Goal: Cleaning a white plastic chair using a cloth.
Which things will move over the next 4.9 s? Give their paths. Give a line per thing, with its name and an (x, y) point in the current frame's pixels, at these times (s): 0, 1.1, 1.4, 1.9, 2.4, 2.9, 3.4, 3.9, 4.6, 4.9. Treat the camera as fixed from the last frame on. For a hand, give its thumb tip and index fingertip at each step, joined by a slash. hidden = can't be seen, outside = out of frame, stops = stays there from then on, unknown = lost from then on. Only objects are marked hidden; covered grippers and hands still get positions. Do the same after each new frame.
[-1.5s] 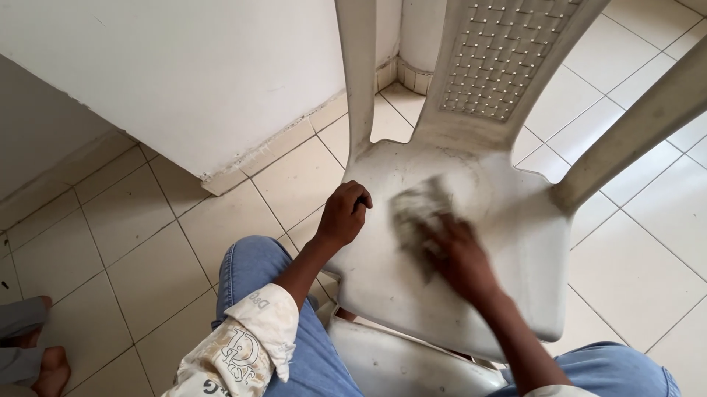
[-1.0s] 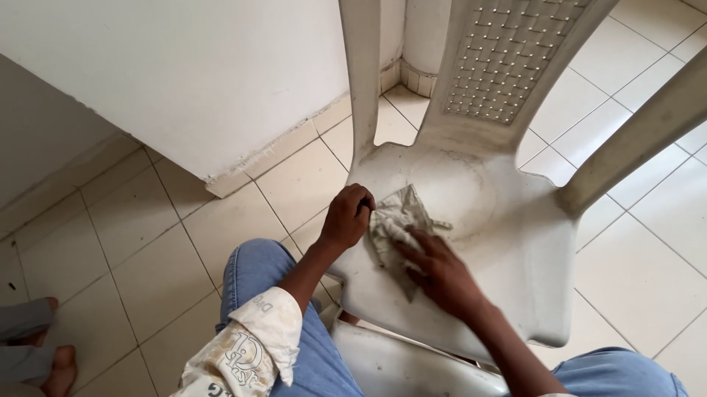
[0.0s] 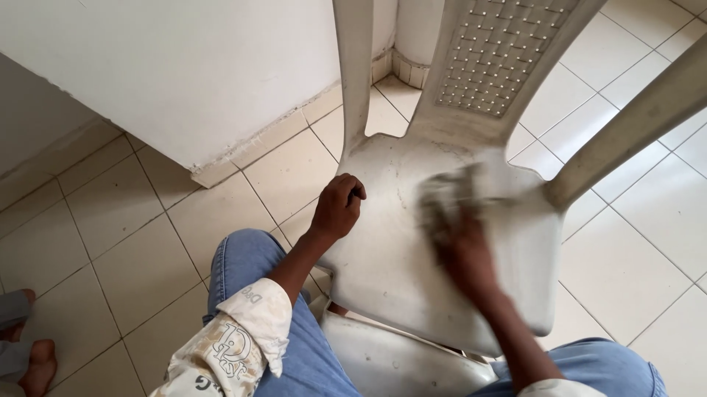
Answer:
crumpled grey-white cloth: (451, 206) (481, 198) (398, 218) (390, 218) (408, 216) (444, 281) (438, 273) (463, 258) (492, 207) (448, 213)
right hand: (413, 247)/(415, 207) (450, 244)/(444, 204) (421, 252)/(411, 216) (409, 261)/(394, 225) (418, 259)/(407, 222) (459, 328)/(435, 306) (457, 313)/(438, 287) (465, 300)/(450, 272) (446, 275)/(437, 250) (449, 256)/(443, 225)

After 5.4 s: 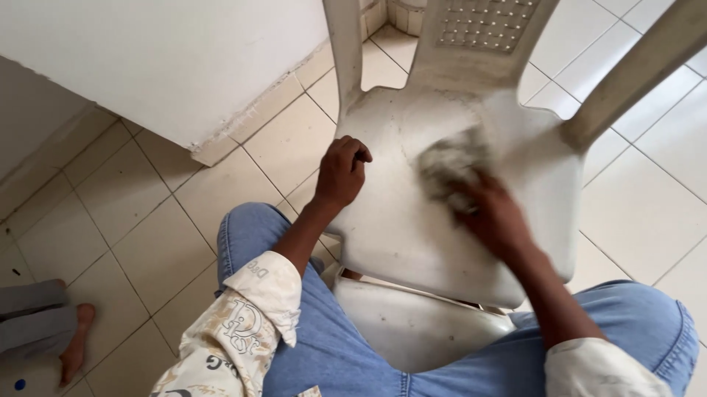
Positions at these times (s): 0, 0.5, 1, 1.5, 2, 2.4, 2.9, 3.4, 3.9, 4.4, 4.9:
crumpled grey-white cloth: (454, 168) (491, 153) (496, 152) (510, 148) (505, 150) (474, 166) (484, 161) (404, 200) (419, 192) (427, 204) (397, 221)
right hand: (446, 221)/(436, 190) (472, 203)/(470, 167) (475, 204)/(473, 168) (481, 195)/(482, 162) (452, 212)/(448, 177) (460, 211)/(452, 180) (459, 212)/(452, 174) (410, 256)/(392, 212) (430, 220)/(437, 175) (419, 240)/(426, 181) (418, 241)/(393, 203)

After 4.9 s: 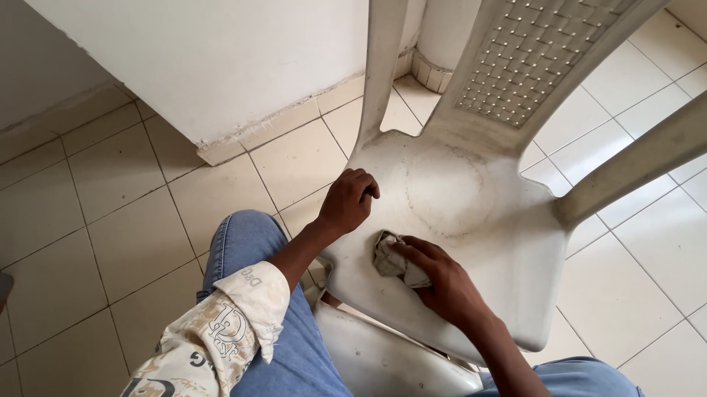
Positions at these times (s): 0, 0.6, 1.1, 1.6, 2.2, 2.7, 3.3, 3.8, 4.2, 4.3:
crumpled grey-white cloth: (398, 258) (426, 239) (425, 246) (430, 245) (472, 236) (482, 232) (465, 231) (495, 228) (442, 241) (493, 227)
right hand: (414, 281)/(397, 240) (416, 278)/(415, 232) (427, 276)/(418, 236) (432, 274)/(436, 229) (456, 254)/(472, 219) (469, 257)/(482, 217) (456, 259)/(473, 215) (478, 258)/(491, 216) (440, 272)/(438, 226) (476, 258)/(490, 212)

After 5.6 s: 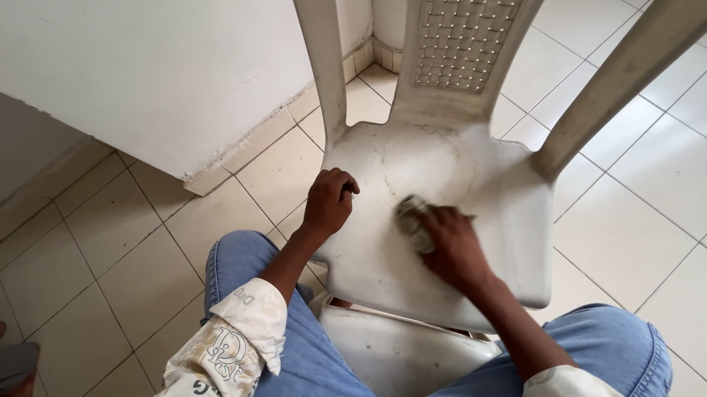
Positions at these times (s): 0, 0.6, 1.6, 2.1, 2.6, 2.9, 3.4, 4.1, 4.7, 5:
crumpled grey-white cloth: (416, 223) (412, 219) (431, 193) (397, 173) (401, 237) (399, 206) (423, 193) (435, 166) (419, 209) (435, 170)
left hand: (344, 191)/(352, 192) (398, 221)/(396, 197) (433, 201)/(423, 174) (407, 175)/(396, 149) (407, 241)/(406, 212) (407, 211)/(400, 183) (422, 205)/(423, 180) (442, 168)/(437, 147) (421, 208)/(421, 186) (436, 175)/(433, 157)
right hand: (425, 251)/(415, 207) (414, 252)/(422, 195) (455, 234)/(472, 193) (445, 252)/(458, 223) (446, 245)/(454, 229) (445, 244)/(454, 231) (448, 244)/(458, 235) (444, 237)/(455, 229) (444, 236)/(456, 230) (447, 231)/(457, 226)

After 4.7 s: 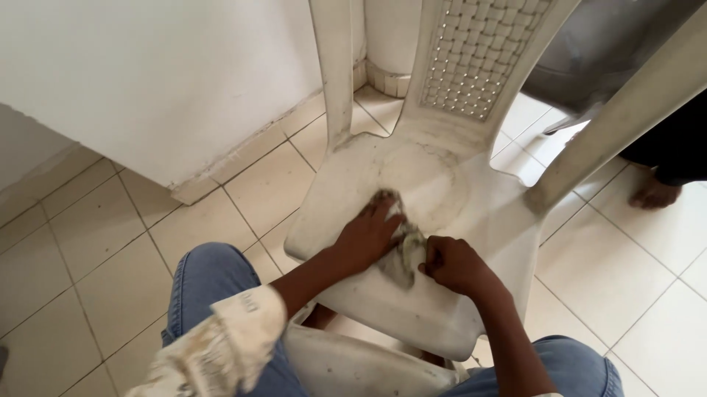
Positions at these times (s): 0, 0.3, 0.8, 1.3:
crumpled grey-white cloth: (399, 239) (417, 200) (405, 242) (422, 220)
left hand: (401, 238)/(402, 216) (418, 206)/(416, 188) (399, 251)/(409, 231) (415, 229)/(423, 214)
right hand: (422, 268)/(434, 263) (425, 263)/(435, 259) (421, 264)/(427, 261) (414, 256)/(424, 256)

